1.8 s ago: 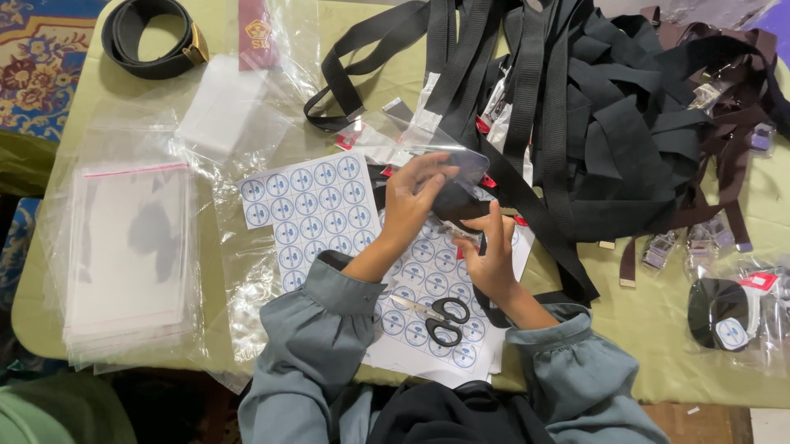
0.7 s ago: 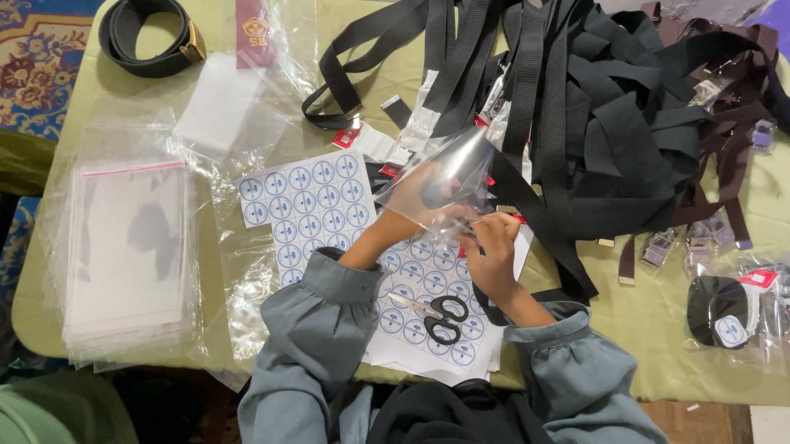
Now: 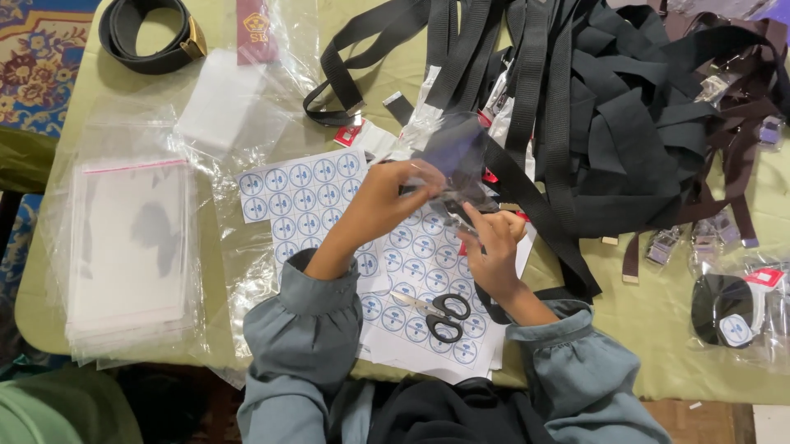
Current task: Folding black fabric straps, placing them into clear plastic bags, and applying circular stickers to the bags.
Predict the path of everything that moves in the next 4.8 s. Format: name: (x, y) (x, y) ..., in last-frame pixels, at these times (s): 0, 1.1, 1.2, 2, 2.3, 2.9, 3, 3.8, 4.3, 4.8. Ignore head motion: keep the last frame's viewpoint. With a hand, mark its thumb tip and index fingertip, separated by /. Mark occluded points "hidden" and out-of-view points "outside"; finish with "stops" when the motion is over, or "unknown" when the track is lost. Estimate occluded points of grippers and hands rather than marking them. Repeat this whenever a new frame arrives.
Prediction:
clear plastic bag: (447, 166) (466, 170) (467, 170) (465, 154) (468, 154) (470, 156) (471, 156) (464, 154) (471, 157) (463, 161)
rolled black strap with buckle and red tag: (469, 207) (483, 207) (485, 207) (488, 207) (483, 204) (481, 204) (482, 204) (482, 193) stops
left hand: (438, 192)/(445, 182) (446, 176)/(451, 141) (456, 189)/(459, 146) (467, 188)/(473, 155) (448, 183)/(450, 132) (461, 185)/(469, 155) (459, 190)/(464, 151) (472, 213)/(465, 148) (459, 193)/(451, 150) (469, 203)/(472, 151)
right hand: (459, 232)/(468, 205) (476, 237)/(500, 214) (476, 234)/(504, 213) (483, 228)/(512, 214) (477, 234)/(498, 220) (479, 236)/(501, 223) (480, 234)/(502, 222) (481, 232)/(519, 215) (476, 231)/(493, 220) (478, 235)/(502, 225)

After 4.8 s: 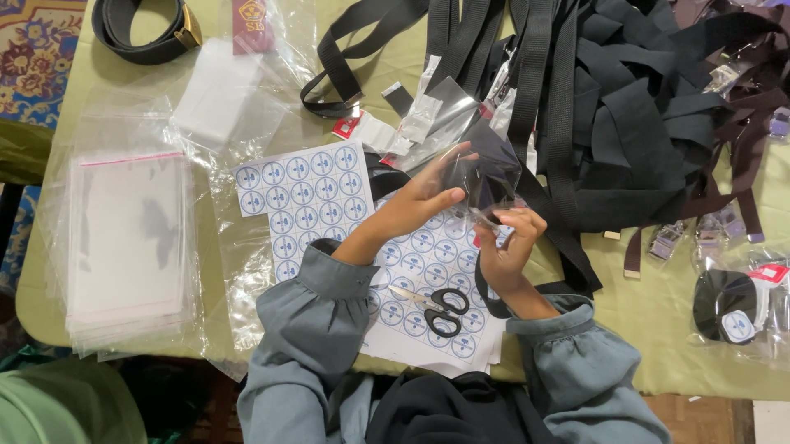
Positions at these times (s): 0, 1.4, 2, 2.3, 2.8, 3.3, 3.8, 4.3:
clear plastic bag: (462, 154) (461, 158) (453, 144) (465, 156) (465, 169) (470, 170) (458, 170) (449, 176)
rolled black strap with buckle and red tag: (484, 187) (486, 185) (483, 193) (483, 193) (486, 194) (491, 194) (485, 195) (471, 198)
left hand: (467, 197)/(471, 143) (437, 174)/(455, 127) (454, 193)/(441, 115) (457, 195)/(445, 120) (464, 207)/(449, 130) (474, 216)/(457, 135) (443, 220)/(470, 133) (441, 197)/(462, 144)
right hand: (477, 230)/(501, 219) (477, 225)/(495, 205) (480, 227)/(495, 203) (481, 230)/(495, 207) (474, 230)/(495, 206) (480, 232)/(497, 209) (494, 227)/(498, 207) (485, 230)/(487, 213)

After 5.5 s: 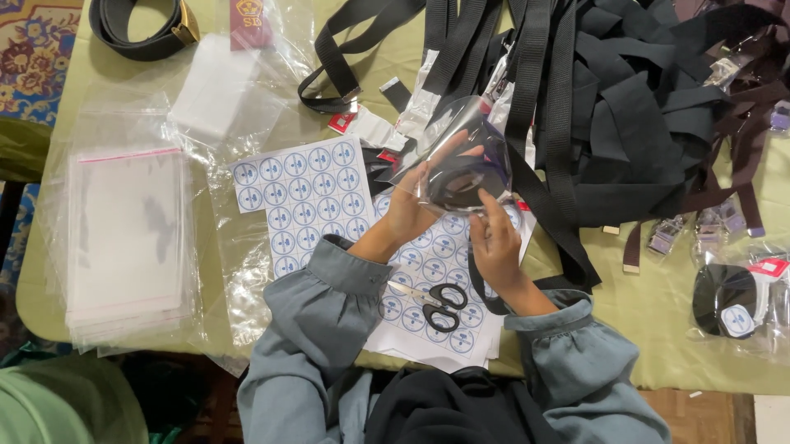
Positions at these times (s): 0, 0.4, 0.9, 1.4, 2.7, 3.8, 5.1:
clear plastic bag: (457, 158) (460, 156) (450, 181) (440, 201) (432, 206) stops
rolled black strap with buckle and red tag: (463, 183) (463, 193) (450, 207) (435, 223) (433, 220) (435, 226) (440, 235)
left hand: (421, 168)/(456, 134) (423, 163)/(479, 150) (415, 160)/(470, 146) (434, 170)/(488, 176) (431, 167)/(486, 172) (439, 172)/(490, 172) (442, 190)/(480, 191)
right hand: (473, 218)/(482, 194) (473, 218)/(476, 206) (464, 228)/(464, 213) (451, 246)/(448, 232) (455, 241)/(441, 227) (457, 249)/(448, 229) (447, 237)/(438, 228)

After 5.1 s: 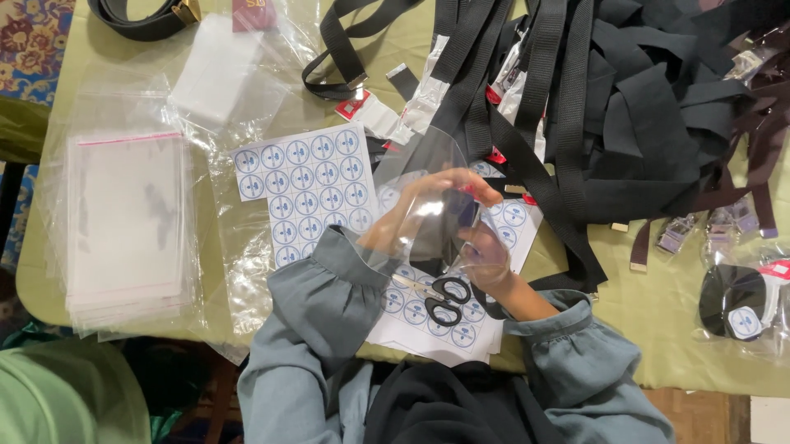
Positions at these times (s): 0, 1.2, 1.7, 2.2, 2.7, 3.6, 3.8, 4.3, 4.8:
clear plastic bag: (438, 203) (454, 204) (488, 178) (532, 153) (494, 158) (506, 163) (509, 163) (500, 171) (492, 187)
rolled black strap with buckle and red tag: (444, 228) (480, 227) (495, 181) (535, 156) (501, 173) (508, 189) (520, 186) (491, 194) (480, 199)
left hand: (448, 182)/(488, 184) (461, 206)/(487, 188) (485, 206)/(481, 175) (476, 184)/(461, 167) (484, 189)/(480, 137) (510, 240)/(500, 178) (518, 253)/(506, 186) (446, 227)/(499, 145) (459, 255)/(500, 175)
right hand: (452, 231)/(443, 221) (509, 259)/(488, 256) (514, 207)/(478, 194) (539, 188)/(542, 190) (482, 212)/(505, 182) (513, 210)/(529, 194) (509, 205)/(529, 192) (488, 225)/(494, 208) (501, 227)/(496, 209)

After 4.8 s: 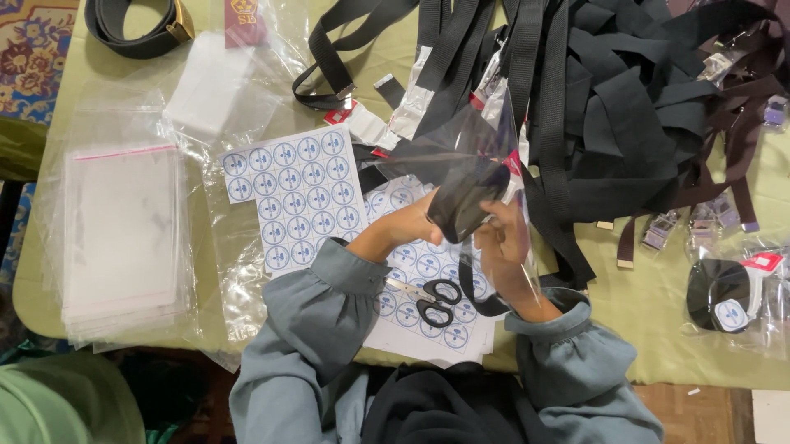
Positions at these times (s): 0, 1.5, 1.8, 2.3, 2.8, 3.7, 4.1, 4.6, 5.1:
clear plastic bag: (479, 185) (489, 193) (484, 204) (480, 218) (510, 179) (528, 210) (504, 179) (491, 197) (461, 185)
rolled black strap with buckle and red tag: (468, 197) (473, 191) (468, 201) (466, 215) (498, 172) (508, 167) (492, 169) (464, 180) (440, 184)
left hand: (448, 251)/(486, 173) (481, 247)/(486, 155) (414, 144)/(469, 132) (458, 159)/(521, 196) (433, 181)/(488, 137) (506, 221)/(488, 156) (458, 161)/(455, 116) (372, 131)/(465, 115) (415, 133)/(481, 135)
right hand: (490, 225)/(484, 206) (482, 218)/(487, 205) (482, 234)/(484, 228) (478, 232)/(481, 220) (506, 207)/(515, 183) (520, 190)/(529, 178) (498, 208)/(497, 184) (489, 218)/(477, 198) (472, 220)/(476, 200)

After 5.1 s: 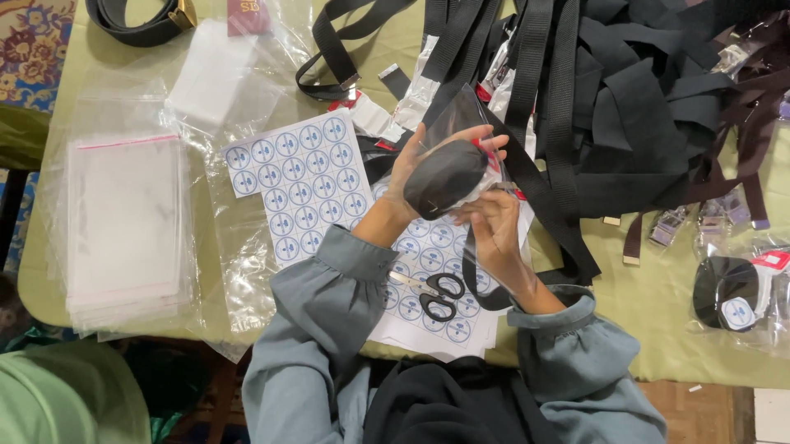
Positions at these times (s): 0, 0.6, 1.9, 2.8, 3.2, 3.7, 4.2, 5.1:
clear plastic bag: (467, 179) (472, 183) (509, 192) (578, 210) (605, 197) (586, 213) (591, 213) (540, 98)
rolled black strap with buckle and red tag: (446, 178) (436, 175) (468, 185) (497, 202) (508, 193) (484, 209) (489, 212) (451, 160)
left hand: (420, 125)/(488, 128) (419, 130)/(483, 129) (436, 136)/(477, 148) (475, 190)/(480, 177) (472, 205)/(499, 169) (475, 209)/(494, 180) (483, 209)/(496, 190) (445, 167)/(468, 133)
right hand: (477, 215)/(481, 194) (473, 209)/(459, 205) (510, 184)/(499, 198) (576, 215)/(520, 197) (585, 209)/(550, 207) (558, 225)/(504, 201) (556, 236)/(514, 222) (622, 152)/(647, 132)

